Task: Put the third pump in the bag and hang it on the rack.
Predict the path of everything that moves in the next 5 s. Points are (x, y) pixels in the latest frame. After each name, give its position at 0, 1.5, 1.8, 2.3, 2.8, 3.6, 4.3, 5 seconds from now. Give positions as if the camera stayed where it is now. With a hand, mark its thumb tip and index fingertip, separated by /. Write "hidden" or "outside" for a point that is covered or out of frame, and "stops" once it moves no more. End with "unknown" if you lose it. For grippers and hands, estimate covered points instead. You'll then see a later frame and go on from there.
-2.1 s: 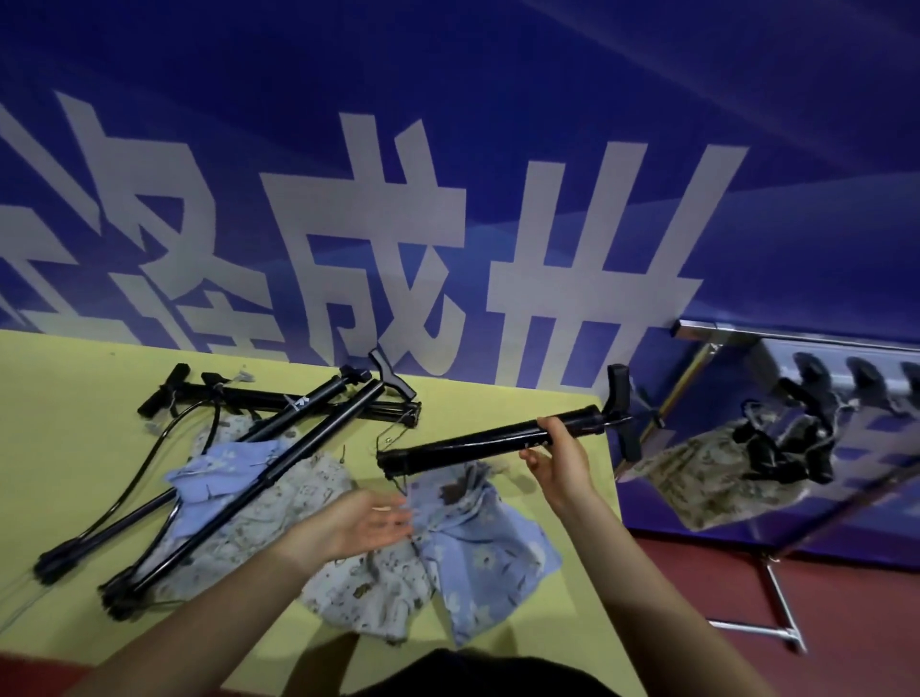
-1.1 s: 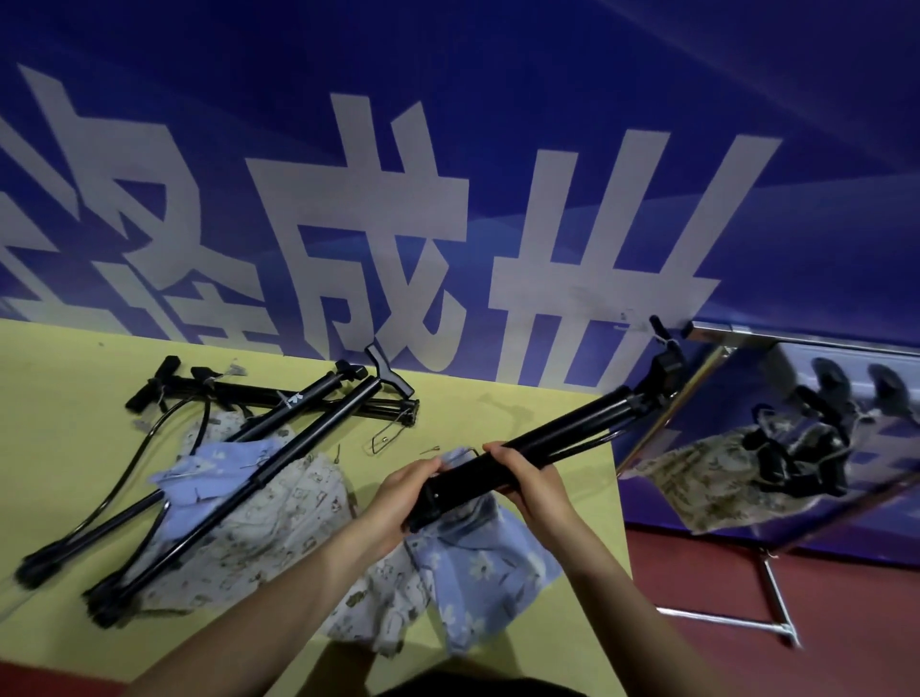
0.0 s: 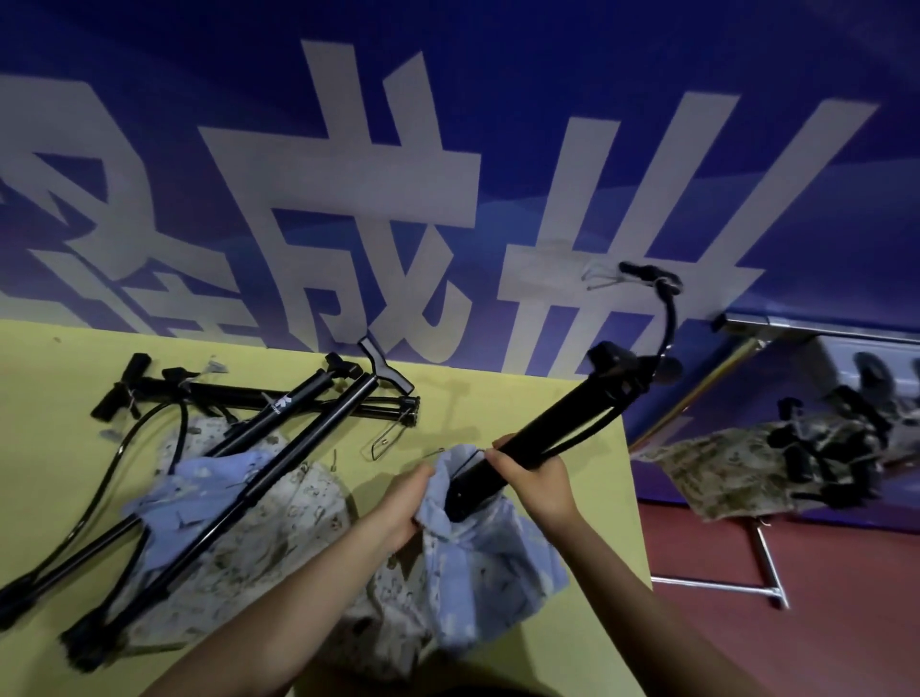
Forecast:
black bicycle pump: (546, 431) (498, 502) (489, 524) (475, 509) (469, 505) (508, 486) (508, 469) (517, 475)
blue floral drawstring bag: (486, 560) (448, 614) (440, 597) (434, 592) (445, 587) (490, 578) (487, 556) (477, 568)
left hand: (437, 470)/(444, 482) (466, 420)/(474, 431) (456, 426)/(461, 437) (432, 416)/(443, 419) (440, 428)/(434, 437) (493, 440)/(450, 447) (446, 468)/(442, 479) (423, 428)/(425, 448)
right hand: (492, 452)/(496, 456) (526, 493)/(513, 462) (504, 511)/(506, 528) (495, 521)/(515, 537) (553, 494)/(565, 513) (552, 442)/(550, 411) (541, 414)/(538, 391) (544, 440)/(540, 435)

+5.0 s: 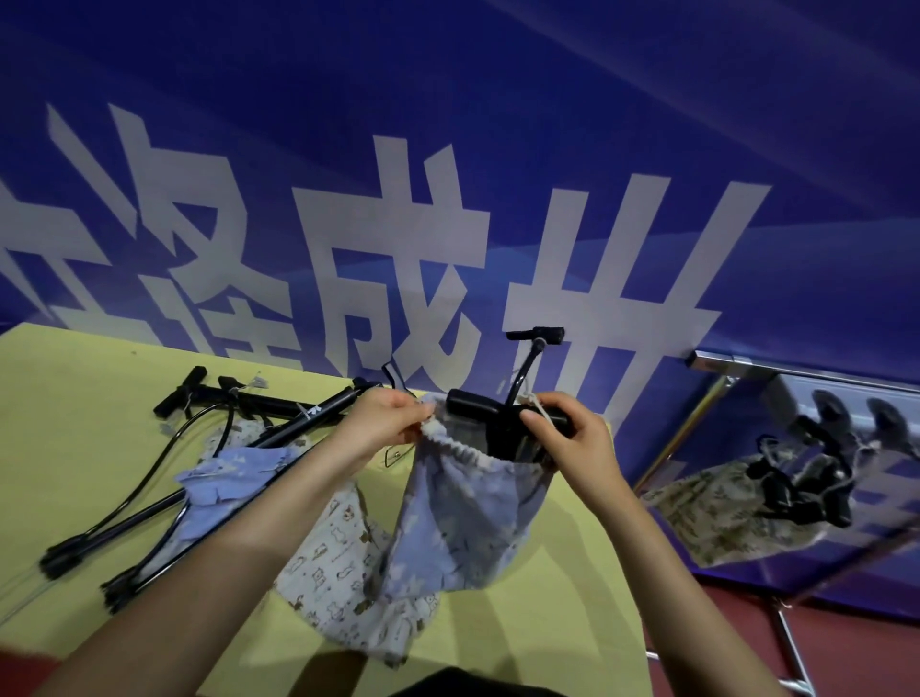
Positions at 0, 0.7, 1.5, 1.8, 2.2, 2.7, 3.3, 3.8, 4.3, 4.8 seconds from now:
black bicycle pump: (503, 438) (512, 429) (508, 442) (505, 446) (500, 450) (495, 450) (495, 457) (442, 443) (477, 469) (739, 474)
blue floral drawstring bag: (467, 510) (472, 497) (478, 508) (483, 511) (475, 512) (476, 511) (468, 507) (420, 552) (461, 589) (653, 566)
left hand: (432, 406)/(433, 421) (438, 369)/(459, 370) (460, 415)/(482, 404) (468, 431)/(484, 399) (463, 424)/(482, 399) (450, 401)/(467, 377) (475, 394)/(497, 380) (428, 382)/(446, 383) (467, 422)/(482, 402) (760, 438)/(806, 397)
right hand: (525, 412)/(522, 407) (537, 412)/(534, 403) (536, 416)/(529, 409) (537, 416)/(532, 413) (532, 419)/(529, 416) (527, 426)/(525, 423) (526, 363)/(515, 387) (447, 417)/(438, 417) (491, 412)/(506, 441) (791, 421)/(791, 435)

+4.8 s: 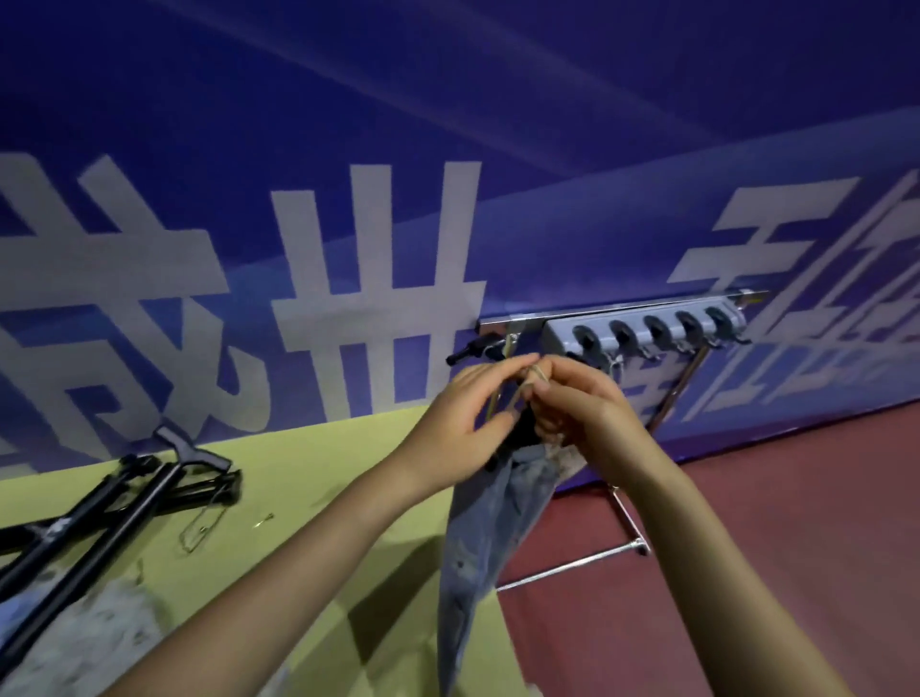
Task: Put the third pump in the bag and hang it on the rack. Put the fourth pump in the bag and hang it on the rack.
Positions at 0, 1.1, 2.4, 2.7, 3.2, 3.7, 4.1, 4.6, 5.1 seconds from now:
black bicycle pump: (515, 438) (685, 411) (631, 389) stops
blue floral drawstring bag: (489, 532) (648, 474) (634, 458) (626, 459) stops
white patterned drawstring bag: outside outside outside outside outside outside outside (153, 688) (188, 679)
black bicycle pump: (86, 568) (86, 568) (86, 568) (86, 568) (86, 568) (86, 568) (86, 568) (70, 637) (15, 661)
left hand: (513, 408)/(536, 361) (692, 359)/(699, 371) (627, 369)/(633, 364) (544, 424)/(562, 419) (271, 555)/(295, 552) outside outside outside outside
right hand: (524, 390)/(525, 404) (713, 362)/(718, 369) (662, 379)/(654, 375) (601, 413)/(599, 412) (373, 532)/(359, 548) (242, 618)/(227, 651) (228, 636)/(223, 661) outside outside

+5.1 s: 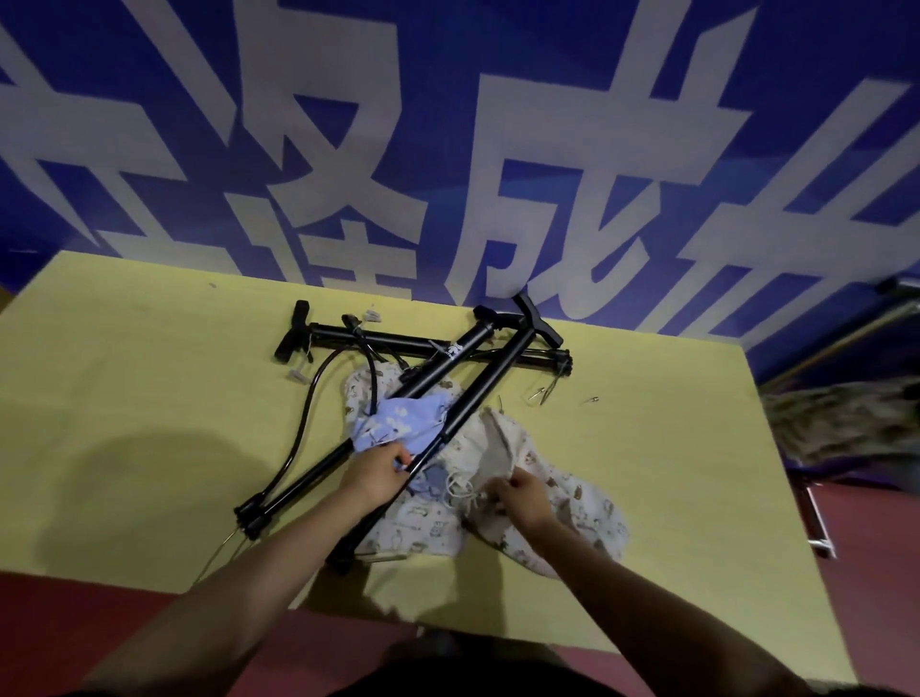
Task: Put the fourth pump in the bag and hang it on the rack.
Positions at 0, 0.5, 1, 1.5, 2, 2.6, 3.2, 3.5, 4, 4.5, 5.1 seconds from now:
white patterned drawstring bag: (532, 496) (554, 503) (566, 496) (582, 444) (553, 437) (535, 445) (535, 440) (540, 441) (547, 447) (568, 458) (595, 496)
black bicycle pump: (443, 435) (531, 369) stops
left hand: (406, 470)/(407, 471) (559, 436)/(557, 445) (581, 444)/(599, 454) (584, 372)/(601, 397) (515, 370)/(542, 392) (530, 378)/(552, 394) (543, 387)/(552, 397) (542, 392)/(552, 402) (527, 389)/(555, 404) (578, 407)/(613, 421) (597, 446)/(637, 466)
right hand: (496, 487)/(494, 499) (568, 468)/(560, 468) (608, 493)/(595, 463) (649, 452)/(626, 441) (646, 432)/(618, 432) (603, 443)/(604, 449) (588, 398)/(588, 398) (597, 408)/(592, 404) (609, 403)/(593, 389) (590, 480)/(591, 477) (617, 520)/(611, 490)

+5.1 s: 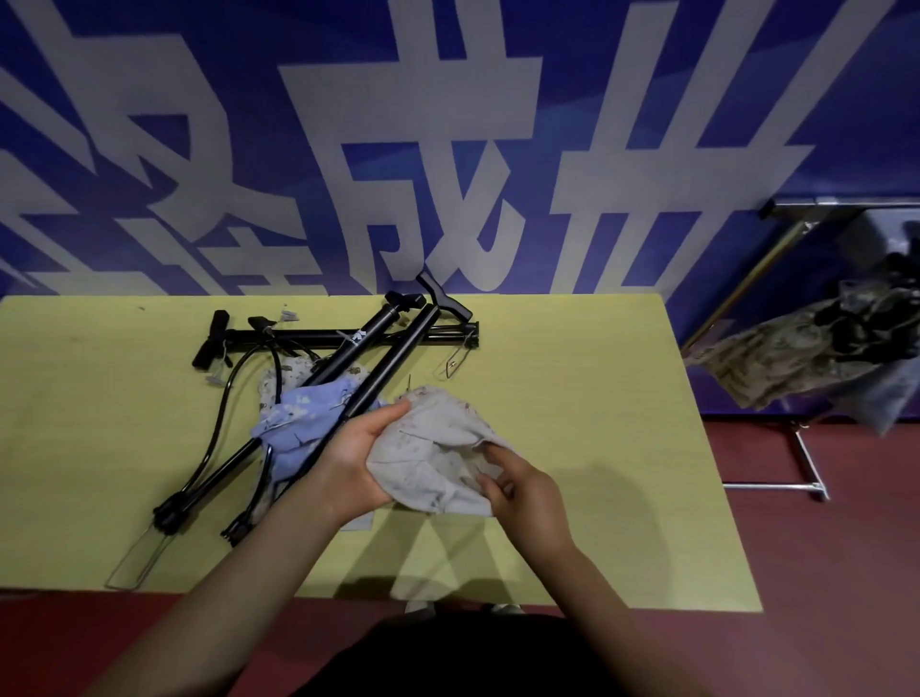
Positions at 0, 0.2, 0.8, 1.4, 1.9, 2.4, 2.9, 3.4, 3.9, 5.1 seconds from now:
white patterned drawstring bag: (434, 453) (469, 461) (529, 497) (468, 489) (348, 469) stops
black bicycle pump: (352, 410) (352, 410) (352, 410) (352, 410) (352, 410) (351, 417) (330, 396) (311, 354) (317, 301) (303, 284)
left hand: (420, 404)/(456, 418) (434, 416)/(469, 427) (477, 453)/(472, 447) (411, 445)/(417, 447) (257, 463)/(235, 476) (266, 468)/(260, 481) (236, 448)/(234, 462) (191, 409)/(197, 410) (89, 349)/(99, 361) (116, 344)/(137, 368)
right hand: (480, 476)/(477, 448) (507, 477)/(510, 451) (565, 434)/(564, 454) (533, 445)/(531, 440) (398, 363)/(409, 360) (382, 360)/(388, 367) (374, 323)/(374, 330) (354, 288)/(357, 300) (411, 236)/(393, 261) (347, 238)/(328, 258)

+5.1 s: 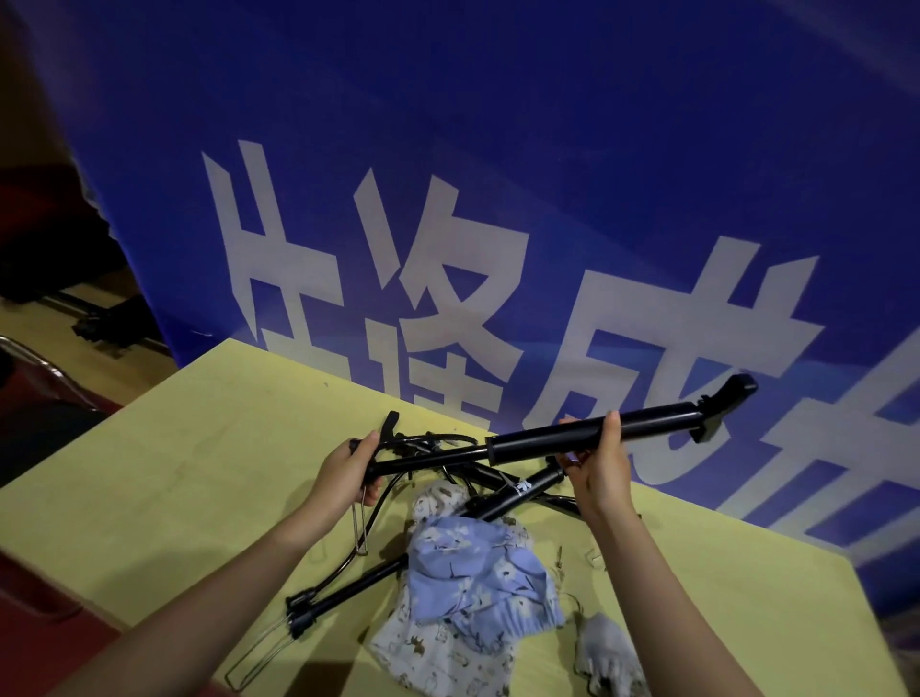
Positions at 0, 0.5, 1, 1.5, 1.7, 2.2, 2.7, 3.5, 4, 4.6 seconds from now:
black bicycle pump: (553, 440) (537, 458) (531, 465) (505, 503) (488, 534) (461, 570) (454, 583) (443, 582) (416, 576) (455, 582)
left hand: (376, 433)/(380, 459) (400, 434)/(405, 454) (409, 454)/(420, 465) (457, 511)/(486, 570) (459, 536)/(461, 593) (417, 537)/(437, 542) (433, 460)/(455, 466) (448, 434)/(463, 442) (427, 432)/(439, 435) (417, 419)/(429, 427)
right hand: (608, 414)/(579, 423) (562, 440)/(532, 452) (538, 446)/(509, 457) (517, 468)/(491, 480) (557, 442)/(541, 450) (576, 467)/(560, 463) (544, 463)/(524, 452) (476, 457)/(463, 462) (440, 480)/(440, 457) (430, 472)/(418, 458)

